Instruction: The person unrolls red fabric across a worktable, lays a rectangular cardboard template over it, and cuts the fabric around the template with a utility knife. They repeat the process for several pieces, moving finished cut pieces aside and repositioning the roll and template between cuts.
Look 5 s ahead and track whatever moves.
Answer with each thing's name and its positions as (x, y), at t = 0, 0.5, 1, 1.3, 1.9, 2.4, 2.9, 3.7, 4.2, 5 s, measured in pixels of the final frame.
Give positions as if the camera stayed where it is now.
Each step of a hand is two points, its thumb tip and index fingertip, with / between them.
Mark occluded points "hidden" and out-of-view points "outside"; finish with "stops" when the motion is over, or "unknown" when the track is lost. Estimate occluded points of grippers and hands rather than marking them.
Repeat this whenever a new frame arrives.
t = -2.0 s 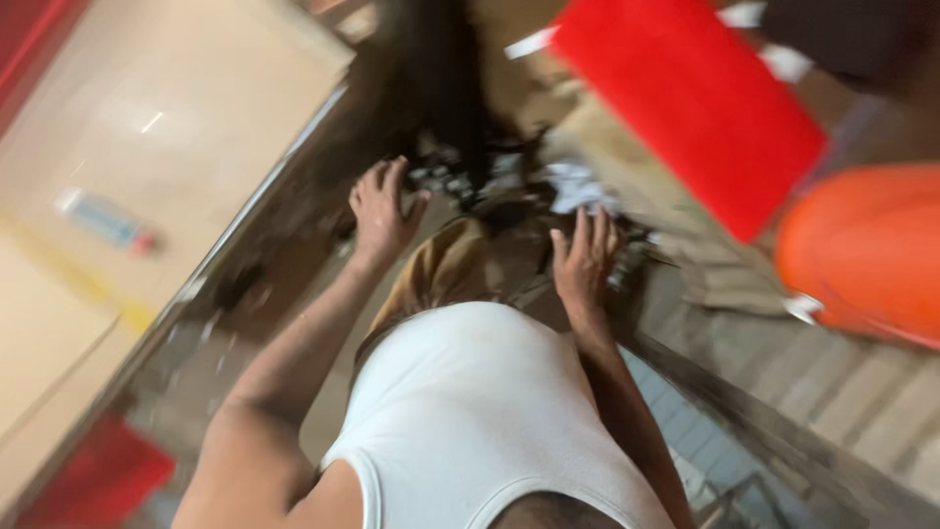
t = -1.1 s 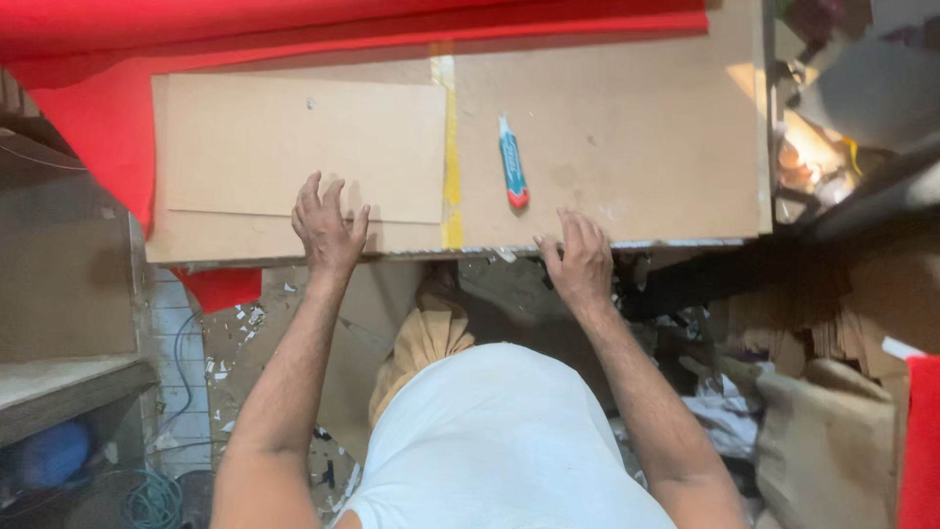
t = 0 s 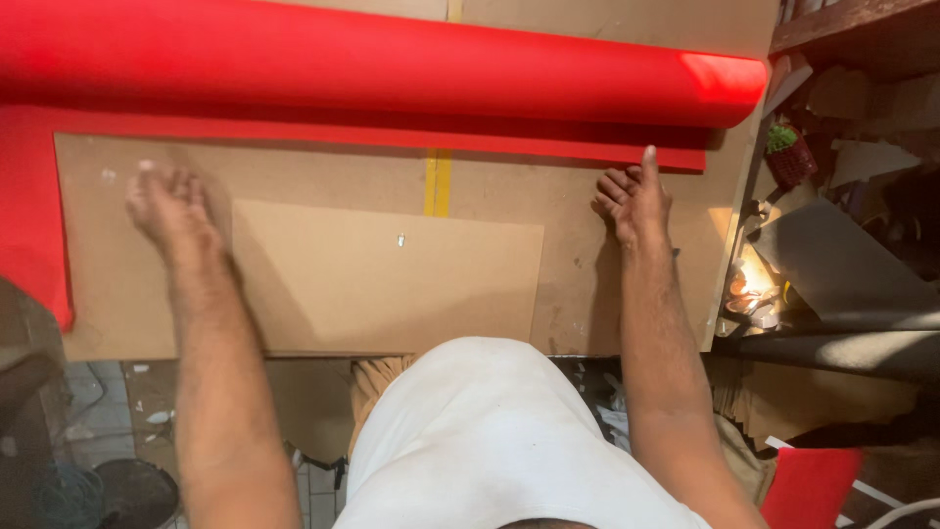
red fabric roll: (374, 71) (407, 92) (414, 39) (407, 137) (363, 173) (350, 168) (438, 99) (422, 157) (485, 299) (485, 299)
rectangular cardboard template: (385, 279) (385, 279) (385, 279) (385, 279) (385, 279) (385, 279) (385, 279) (385, 279) (394, 338) (472, 400)
teal and red utility knife: (474, 270) (474, 270) (474, 270) hidden hidden hidden hidden hidden (553, 339) (621, 436)
left hand: (138, 154)/(130, 161) outside/(15, 38) outside (21, 277)/(15, 280) (92, 339)/(85, 348) (300, 217)/(277, 196) (321, 217)/(267, 109) (224, 311)/(211, 316) (246, 323)/(229, 305) (336, 456)/(340, 449)
right hand: (651, 146)/(629, 162) (668, 139)/(665, 136) (719, 212)/(717, 218) (642, 290)/(631, 303) (649, 315)/(634, 335) (653, 314)/(679, 308) (668, 332)/(710, 340) (668, 307)/(692, 299) (537, 346)/(547, 343) (601, 443)/(611, 437)

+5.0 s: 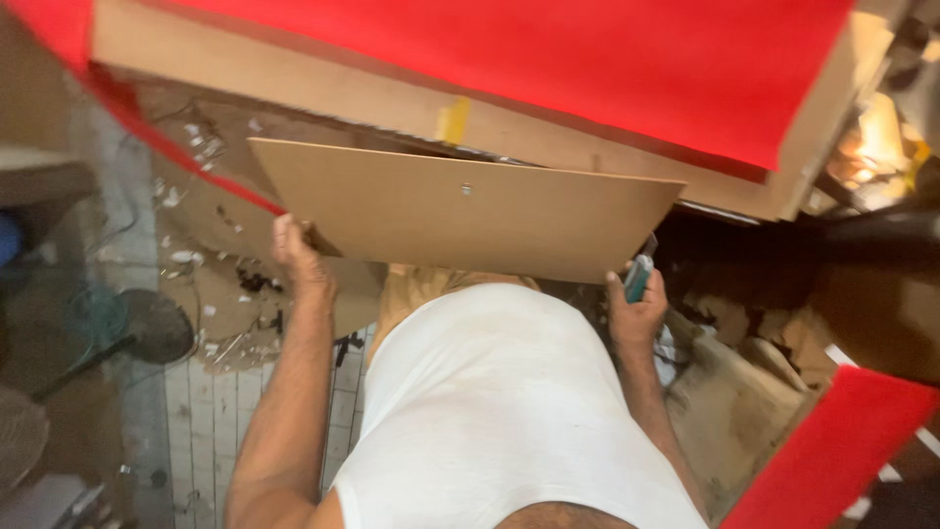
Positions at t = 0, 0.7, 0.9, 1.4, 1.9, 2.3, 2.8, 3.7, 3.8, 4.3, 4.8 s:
rectangular cardboard template: (467, 213) (617, 24) (613, 21) (628, 34) (634, 33) (638, 32) (646, 38) (636, 37) (632, 37) (628, 43) (642, 23)
teal and red utility knife: (639, 276) (796, 141) (784, 159) (796, 166) (797, 168) (794, 167) (790, 167) (790, 162) (793, 162) (792, 165) outside
left hand: (293, 214)/(300, 208) (481, 52)/outside (470, 99)/(442, 38) (457, 105)/(453, 70) (459, 99)/(458, 60) (468, 89)/(460, 45) (474, 87)/(463, 44) (468, 91)/(460, 51) (468, 92)/(461, 53) (472, 87)/(465, 43) (607, 17)/outside
right hand: (612, 274)/(626, 269) (759, 150)/(794, 126) (748, 168)/(772, 151) (768, 173)/(782, 167) (766, 173)/(784, 165) (766, 171)/(782, 165) (763, 171)/(780, 166) (766, 164)/(779, 163) (770, 164)/(782, 166) (766, 171)/(781, 164) outside

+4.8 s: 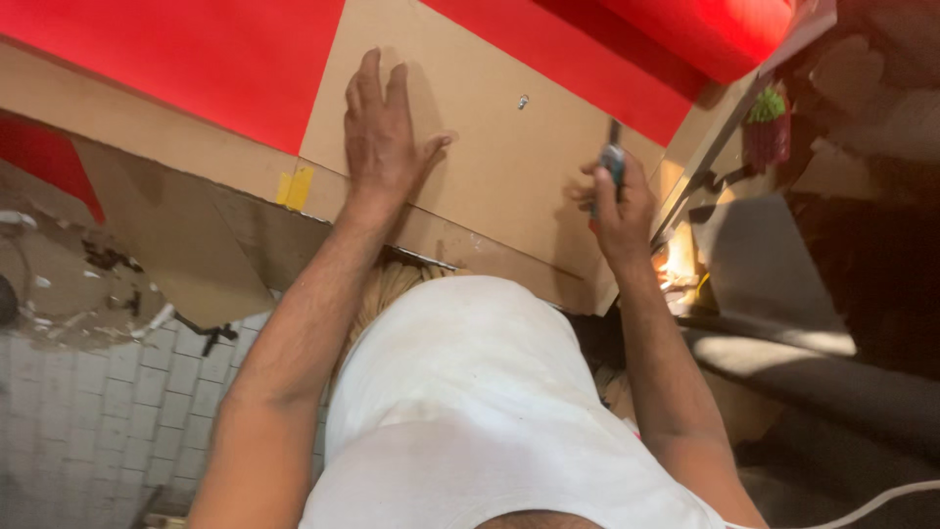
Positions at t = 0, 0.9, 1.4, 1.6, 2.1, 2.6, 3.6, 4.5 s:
rectangular cardboard template: (485, 147) (471, 145) (477, 144) (480, 145) (479, 158) (471, 153) (474, 145) (462, 152)
teal and red utility knife: (609, 169) outside outside (496, 32) (657, 136) (696, 166) hidden hidden
left hand: (445, 143)/(399, 68) (423, 133)/(402, 56) (423, 135)/(400, 59) (425, 121)/(398, 45) (448, 161)/(406, 110) (449, 159)/(400, 83) (377, 120)/(427, 78) (365, 112)/(436, 82)
right hand: (602, 172)/(607, 152) outside outside (499, 40)/(463, 7) (657, 137)/(638, 117) (704, 171)/(688, 149) (289, 141)/(317, 135) (305, 19)/outside

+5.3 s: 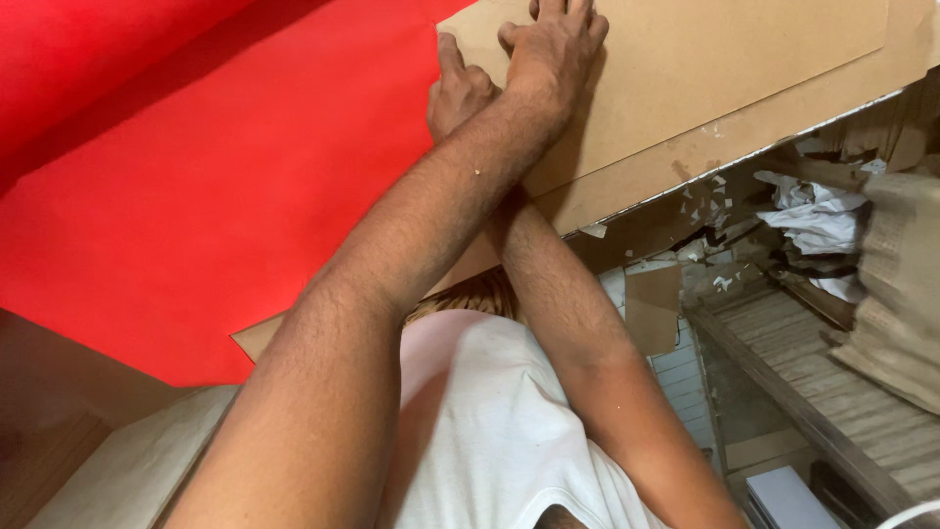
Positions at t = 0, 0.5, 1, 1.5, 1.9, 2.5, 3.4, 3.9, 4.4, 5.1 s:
rectangular cardboard template: (668, 59) (630, 79) (595, 96) (646, 41) (610, 39) (589, 38) (711, 8) stops
teal and red utility knife: hidden hidden hidden (627, 204) (468, 133) (458, 127) (476, 133) stops
right hand: (437, 76)/(443, 32) (492, 202)/(501, 173) (535, 269)/(534, 235) (631, 226)/(643, 161) (850, 30)/outside outside outside outside outside outside

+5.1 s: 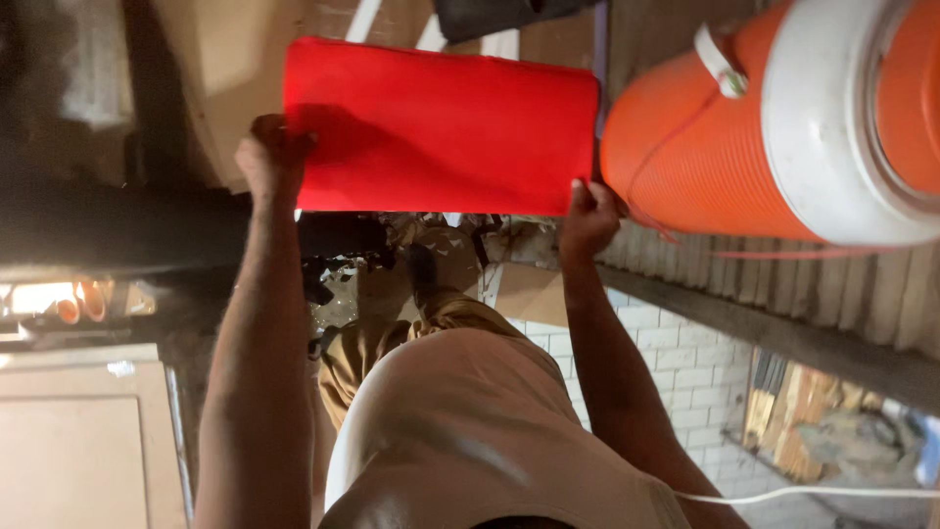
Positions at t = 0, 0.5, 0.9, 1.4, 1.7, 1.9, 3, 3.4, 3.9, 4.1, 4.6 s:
rectangular cardboard template: (70, 463) (70, 463) (70, 463) outside outside outside outside outside outside outside outside
rectangular red fabric piece: (441, 129) outside outside outside outside outside outside outside outside outside hidden
left hand: (318, 123)/(291, 103) (280, 272)/(234, 254) outside outside outside outside outside outside outside outside outside
right hand: (579, 164)/(593, 170) (566, 171)/(596, 175) (219, 336)/(222, 326) (122, 450)/(77, 387) outside/(13, 390) outside outside outside outside outside outside

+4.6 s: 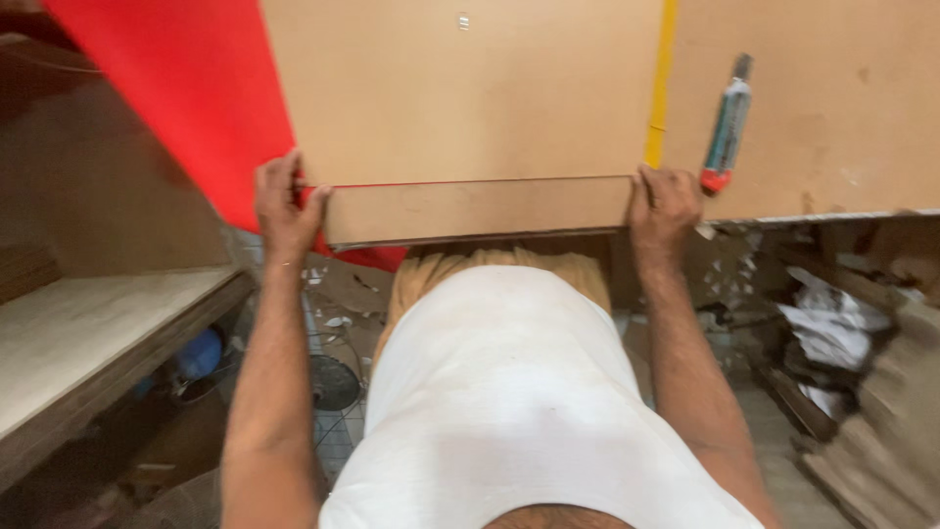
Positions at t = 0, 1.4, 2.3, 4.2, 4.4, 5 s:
rectangular cardboard template: (467, 81) (464, 76) (455, 80) (411, 81) (407, 82) (416, 86)
left hand: (327, 191)/(297, 151) (325, 189)/(296, 151) (324, 193)/(298, 156) (384, 89)/(313, 30) (381, 100)/(317, 43) (376, 113)/(317, 46)
right hand: (636, 179)/(643, 169) (630, 174)/(638, 165) (633, 177)/(638, 170) outside unknown

